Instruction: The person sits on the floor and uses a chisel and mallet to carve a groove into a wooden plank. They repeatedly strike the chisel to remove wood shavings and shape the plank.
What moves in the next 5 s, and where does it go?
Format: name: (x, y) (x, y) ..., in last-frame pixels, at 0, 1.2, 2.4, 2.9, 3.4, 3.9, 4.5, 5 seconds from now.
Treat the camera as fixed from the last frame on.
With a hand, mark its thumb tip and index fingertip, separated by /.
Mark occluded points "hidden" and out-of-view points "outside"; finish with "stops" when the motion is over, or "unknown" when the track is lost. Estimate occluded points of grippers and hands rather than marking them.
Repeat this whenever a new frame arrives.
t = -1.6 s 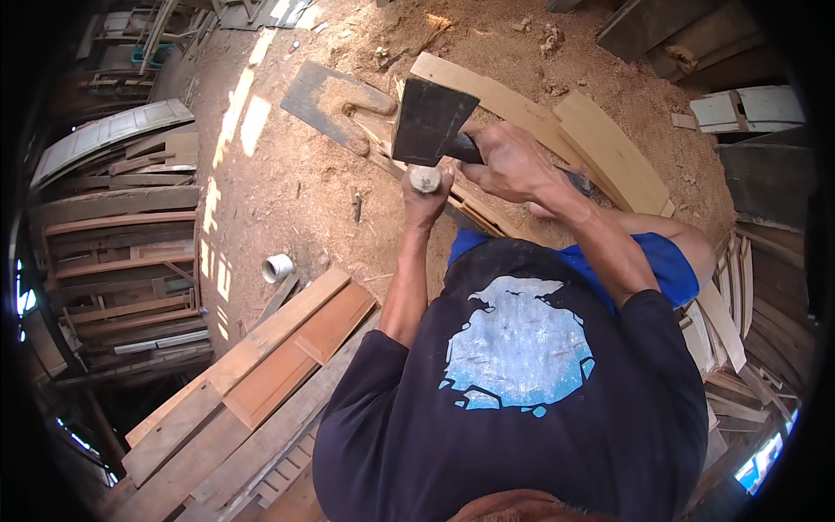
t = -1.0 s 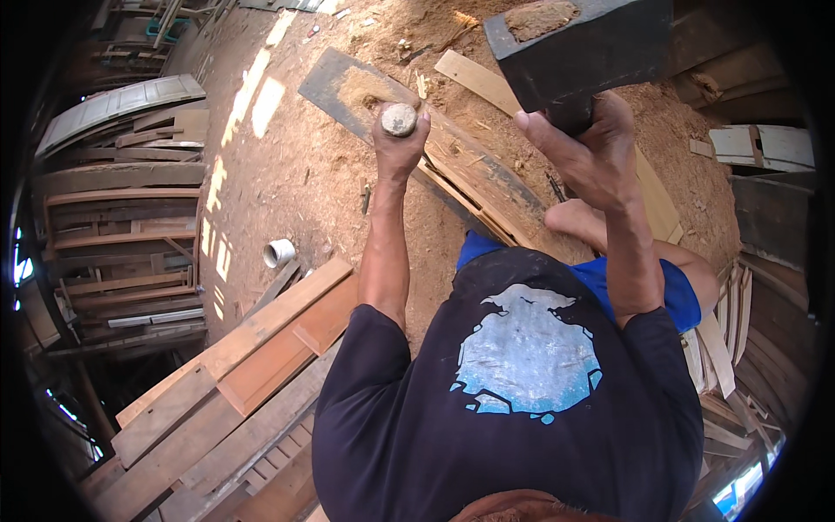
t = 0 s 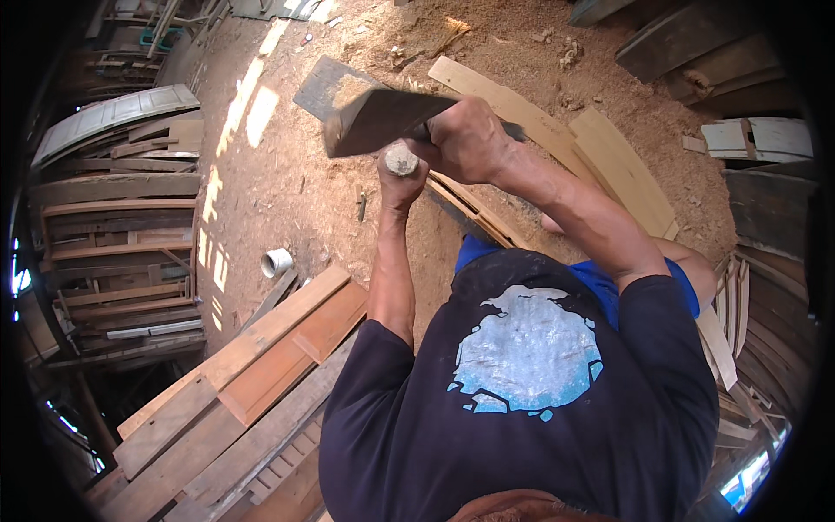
black-handled hatchet used as a mallet: (398, 124) (407, 74) (411, 116) (417, 102) (431, 148) (434, 141) (431, 162) (413, 151)
wide chisel with wooden handle: (401, 161) (405, 149) (406, 165) (386, 153) (420, 175) (420, 171) (427, 184) (415, 172)
left hand: (428, 150)/(415, 146) (432, 142)/(421, 141) (429, 159)/(420, 141) (415, 140)/(402, 125) (446, 158)/(428, 141) (441, 156)/(424, 138) (444, 166)/(430, 149) (436, 161)/(424, 146)
right hand: (416, 138)/(414, 126) (428, 123)/(435, 105) (413, 150)/(408, 122) (449, 153)/(437, 125) (464, 158)/(459, 148) (467, 173)/(464, 154) (465, 174)/(461, 163) (445, 163)/(438, 145)

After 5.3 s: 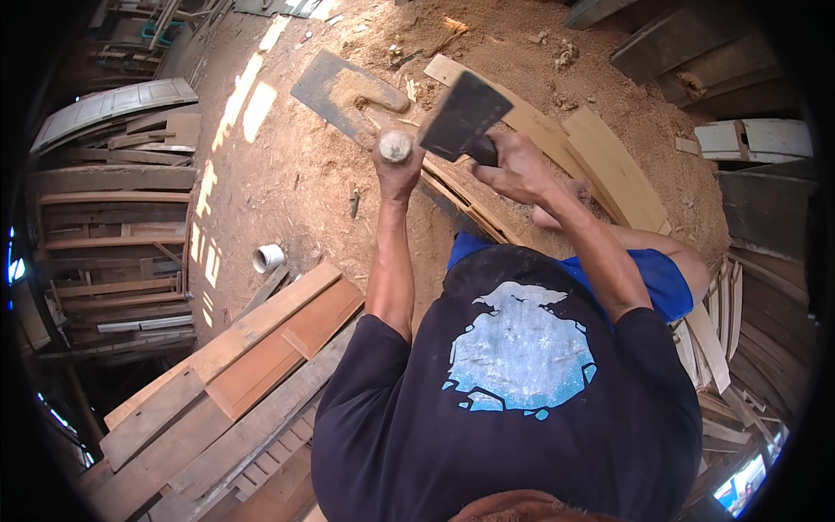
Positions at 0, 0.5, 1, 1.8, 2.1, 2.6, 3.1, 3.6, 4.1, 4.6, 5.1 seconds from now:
black-handled hatchet used as a mallet: (467, 127) (572, 90) (567, 66) (489, 51) (459, 69) (459, 65) (476, 52) (437, 111) (506, 44) (513, 41) (453, 85)
wide chisel with wooden handle: (395, 147) (406, 109) (400, 111) (414, 113) (407, 112) (411, 113) (400, 114) (410, 135) (404, 118) (411, 122) (416, 125)
left hand: (421, 140)/(406, 133) (430, 104)/(417, 101) (426, 105)/(413, 102) (436, 111)/(423, 105) (429, 109)/(419, 105) (432, 111)/(420, 104) (425, 111)/(414, 108) (437, 127)/(423, 105) (430, 116)/(419, 111) (436, 120)/(424, 113) (439, 122)/(428, 111)
right hand: (481, 166)/(475, 146) (525, 126)/(536, 122) (511, 104)/(522, 101) (456, 98)/(465, 90) (438, 111)/(445, 96) (451, 107)/(455, 91) (465, 98)/(470, 78) (461, 135)/(462, 116) (486, 85)/(494, 63) (482, 81)/(493, 71) (467, 126)/(462, 99)

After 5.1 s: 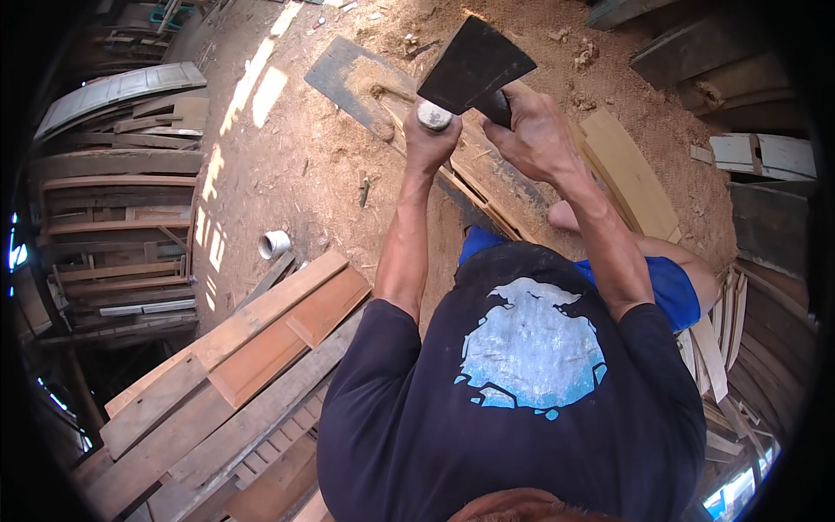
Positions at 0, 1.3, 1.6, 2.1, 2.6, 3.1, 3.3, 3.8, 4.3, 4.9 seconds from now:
black-handled hatchet used as a mallet: (479, 78) (526, 51) (486, 99) (526, 54) (521, 60) (488, 117) (499, 86) (468, 133) (458, 122) (507, 93)
wide chisel with wooden handle: (434, 116) (446, 120) (458, 129) (444, 120) (443, 118) (468, 143) (465, 135) (449, 171) (426, 162) (437, 144)
left hand: (459, 114)/(447, 102) (468, 121)/(455, 114) (478, 128)/(470, 113) (469, 121)/(456, 117) (468, 119)/(458, 118) (491, 128)/(483, 114) (488, 138)/(477, 123) (476, 164)/(464, 149) (454, 155)/(443, 137) (462, 146)/(456, 136)
right hand: (492, 121)/(488, 93) (520, 97)/(523, 74) (509, 137)/(504, 111) (522, 101)/(525, 78) (527, 112)/(525, 84) (518, 145)/(516, 124) (511, 129)/(509, 104) (492, 164)/(484, 139) (486, 159)/(478, 132) (510, 148)/(503, 117)

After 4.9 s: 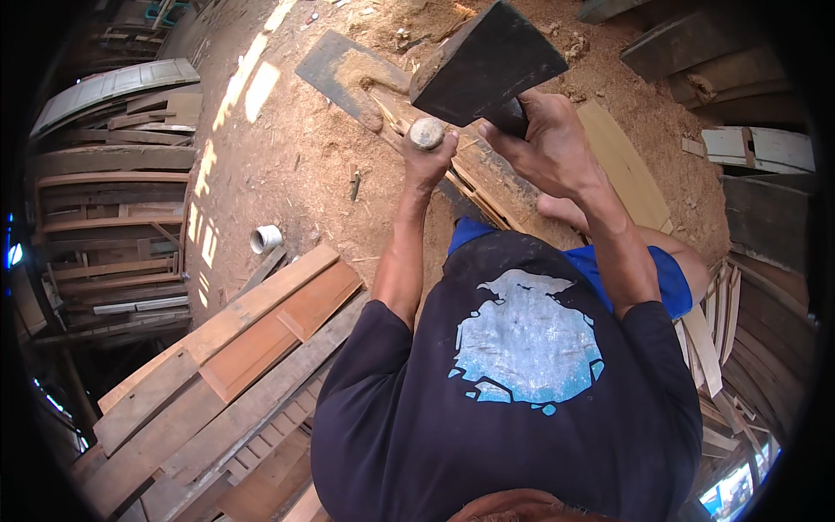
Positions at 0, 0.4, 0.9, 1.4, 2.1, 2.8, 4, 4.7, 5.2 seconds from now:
black-handled hatchet used as a mallet: (491, 78) (517, 77) (576, 63) (484, 127) (479, 125) (473, 116) (471, 110) (458, 99) (445, 129)
wide chisel with wooden handle: (425, 134) (439, 135) (444, 123) (459, 151) (460, 151) (467, 170) (440, 163) (403, 142) (430, 167)
left hand: (450, 137)/(444, 127) (466, 137)/(455, 133) (468, 126)/(458, 124) (484, 138)/(478, 120) (484, 142)/(476, 131) (489, 168)/(481, 160) (466, 160)/(454, 160) (432, 132)/(425, 121) (453, 162)/(439, 145)
right hand: (493, 132)/(487, 102) (491, 126)/(499, 109) (535, 104)/(540, 86) (510, 150)/(506, 125) (511, 145)/(507, 124) (501, 153)/(494, 129) (502, 152)/(491, 122) (489, 135)/(479, 115) (470, 152)/(469, 134)

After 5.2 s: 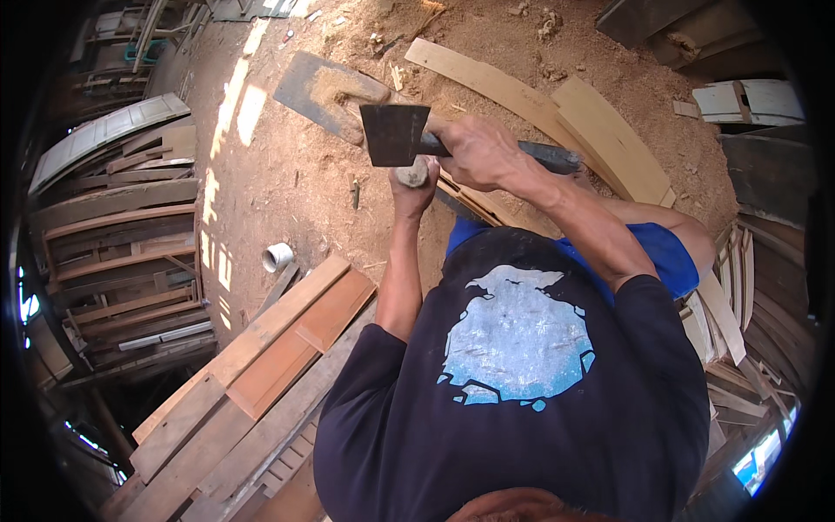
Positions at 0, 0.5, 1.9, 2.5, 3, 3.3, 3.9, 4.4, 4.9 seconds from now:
black-handled hatchet used as a mallet: (412, 138) (429, 153) (383, 117) (394, 117) (565, 123) (604, 140) (599, 102) (600, 141) (612, 109)
wide chisel with wooden handle: (412, 174) (427, 178) (388, 154) (398, 151) (475, 133) (499, 138) (517, 131) stops
left hand: (434, 165)/(418, 151) (449, 165)/(436, 154) (416, 141)/(400, 123) (422, 140)/(410, 126) (490, 136)/(490, 125) (509, 153)/(517, 146) (512, 163)/(514, 140) (421, 166)/(383, 162) (423, 172)/(385, 165)
right hand: (440, 158)/(437, 139) (450, 169)/(447, 147) (421, 129)/(420, 120) (422, 142)/(415, 123) (542, 136)/(549, 135) (581, 146)/(589, 151) (574, 118)/(577, 118) (600, 165)/(606, 159) (576, 207)/(574, 204)

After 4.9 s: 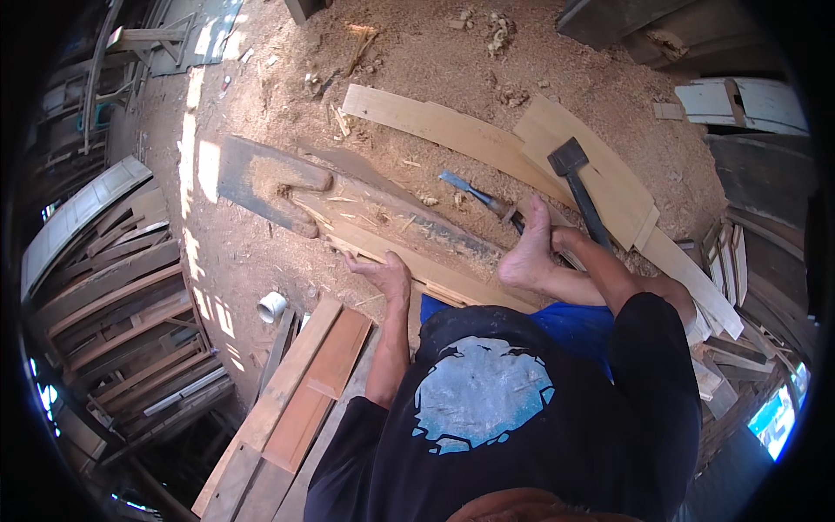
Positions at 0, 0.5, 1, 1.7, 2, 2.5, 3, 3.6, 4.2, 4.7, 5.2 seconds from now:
black-handled hatchet used as a mallet: (578, 187) (578, 187) (578, 187) (578, 187) (582, 129) (579, 125) (614, 108) (595, 221) (342, 247) (336, 242) (293, 257)
narrow chisel with black handle: (518, 222) (518, 222) (558, 220) (471, 246) (380, 252) (342, 259) (315, 257) (338, 274) (363, 268) (375, 259) (384, 271)
left hand: (387, 252)/(346, 252) (389, 251)/(348, 251) (389, 249)/(346, 247) (470, 238)/(477, 193) (387, 263)/(363, 241) (360, 257)/(352, 262) (321, 265)/(315, 253) (352, 271)/(346, 273) (391, 258)/(379, 260) (401, 248)/(393, 247) (408, 259)/(395, 255)
right hand: (552, 245)/(551, 239) (552, 262)/(550, 255) (579, 242)/(575, 234) (513, 260)/(504, 236) (597, 167)/(615, 153) (576, 141)/(578, 149) (635, 218)/(587, 170) (479, 364)/(501, 298) (407, 347)/(391, 332) (400, 321)/(389, 301) (325, 410)/(326, 395)

